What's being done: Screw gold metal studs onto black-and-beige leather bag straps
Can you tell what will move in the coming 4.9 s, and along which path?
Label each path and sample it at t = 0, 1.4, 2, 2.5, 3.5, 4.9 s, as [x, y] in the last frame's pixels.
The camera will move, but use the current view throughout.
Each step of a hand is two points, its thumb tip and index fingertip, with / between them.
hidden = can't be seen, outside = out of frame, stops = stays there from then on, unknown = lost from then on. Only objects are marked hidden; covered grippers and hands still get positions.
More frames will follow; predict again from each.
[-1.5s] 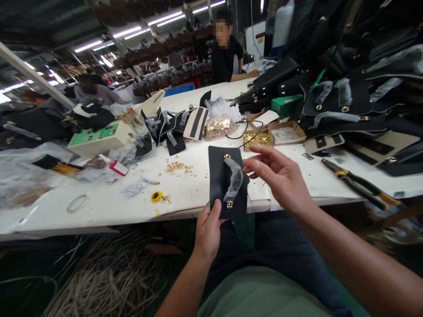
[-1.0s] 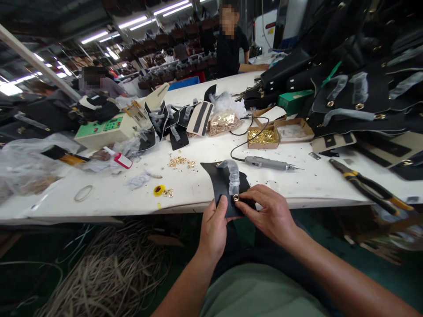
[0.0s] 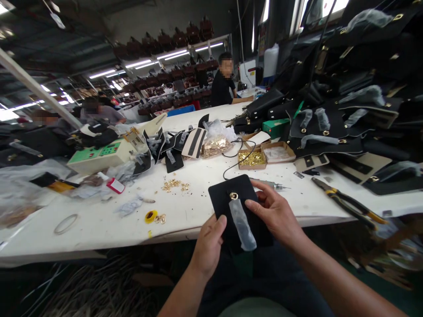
black leather panel with wrapped handle and gold fittings: [241, 214] [237, 225] [237, 221] [243, 227] hidden hidden
black-and-beige striped leather panel: [193, 143] [193, 143] [193, 143] [193, 143] [193, 143] [183, 147]
left hand: [227, 216]/[235, 208] [237, 222]/[239, 224] [239, 221]/[239, 224] [243, 222]/[243, 217] [214, 198]/[218, 206] unknown
right hand: [248, 200]/[248, 183] [240, 218]/[234, 213] [238, 208]/[239, 212] [253, 186]/[252, 180] unknown

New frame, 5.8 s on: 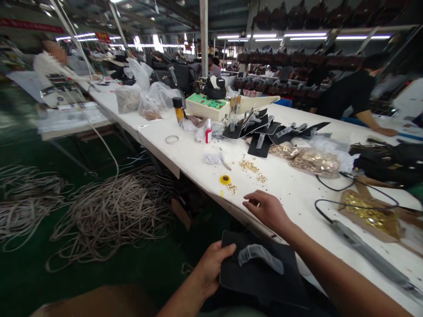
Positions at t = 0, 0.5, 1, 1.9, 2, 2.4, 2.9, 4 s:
black-and-beige striped leather panel: [259, 269] [234, 243] [249, 243] [297, 244] [299, 245] [304, 248] [315, 260] outside
gold metal stud fitting: hidden [232, 190] [242, 200] [280, 236] [287, 235] [291, 248] [294, 252] hidden
right hand: [247, 204]/[245, 202] [232, 191]/[234, 193] [241, 192]/[239, 196] [284, 242]/[281, 237] [289, 242]/[286, 238] [294, 253]/[289, 250] [298, 258]/[291, 255] [365, 304]/[351, 294]

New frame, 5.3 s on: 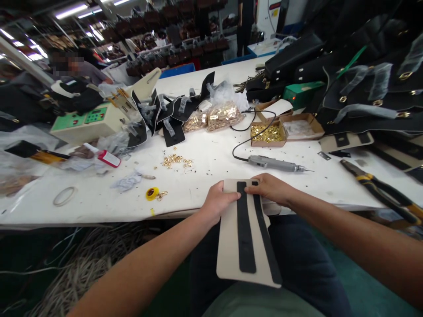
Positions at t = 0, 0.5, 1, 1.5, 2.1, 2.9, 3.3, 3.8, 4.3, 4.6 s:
black-and-beige striped leather panel: [247, 232] [249, 211] [239, 218] [237, 217] [237, 213] [241, 215] [242, 217] stops
right hand: [244, 190]/[247, 194] [246, 188]/[250, 190] [247, 187]/[249, 189] [247, 186]/[248, 188] [304, 155]/[302, 154] [298, 155]/[301, 157] [298, 153]/[303, 155] [254, 176]/[256, 180] [242, 188]/[243, 192] [243, 188]/[244, 192]

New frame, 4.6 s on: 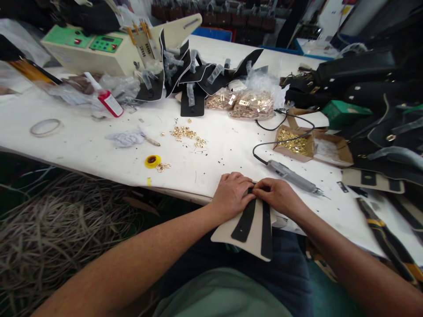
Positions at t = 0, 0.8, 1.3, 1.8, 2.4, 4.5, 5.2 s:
black-and-beige striped leather panel: [247, 223] [247, 199] [251, 209] [249, 222] [252, 221] hidden hidden

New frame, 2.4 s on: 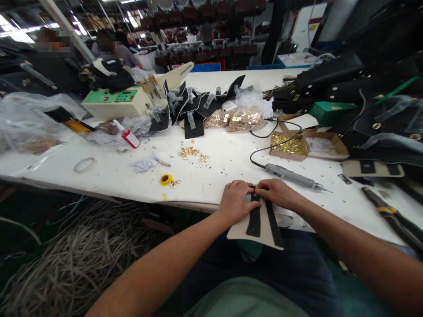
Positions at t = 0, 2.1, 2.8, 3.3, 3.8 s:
gray electric screwdriver: [291, 176] hidden hidden [287, 173] [296, 160]

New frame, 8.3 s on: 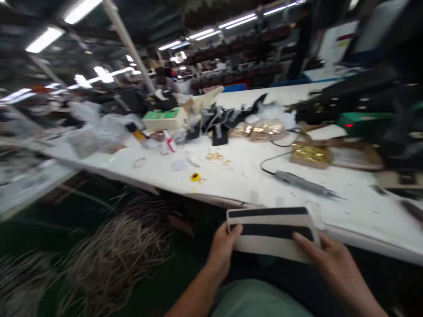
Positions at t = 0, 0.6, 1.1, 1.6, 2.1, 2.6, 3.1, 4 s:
black-and-beige striped leather panel: [272, 232] [276, 230] [265, 227] [237, 228] [228, 223] [253, 229] [269, 238] [263, 230]
gold metal stud fitting: hidden hidden hidden [206, 180] [212, 175] [254, 213] [271, 230] [267, 221]
left hand: [246, 228]/[244, 224] [291, 216]/[287, 200] [270, 211]/[270, 209] [233, 221]/[236, 220] [225, 216]/[228, 216] [241, 228]/[251, 225] [255, 235]/[268, 233] [253, 230]/[266, 224]

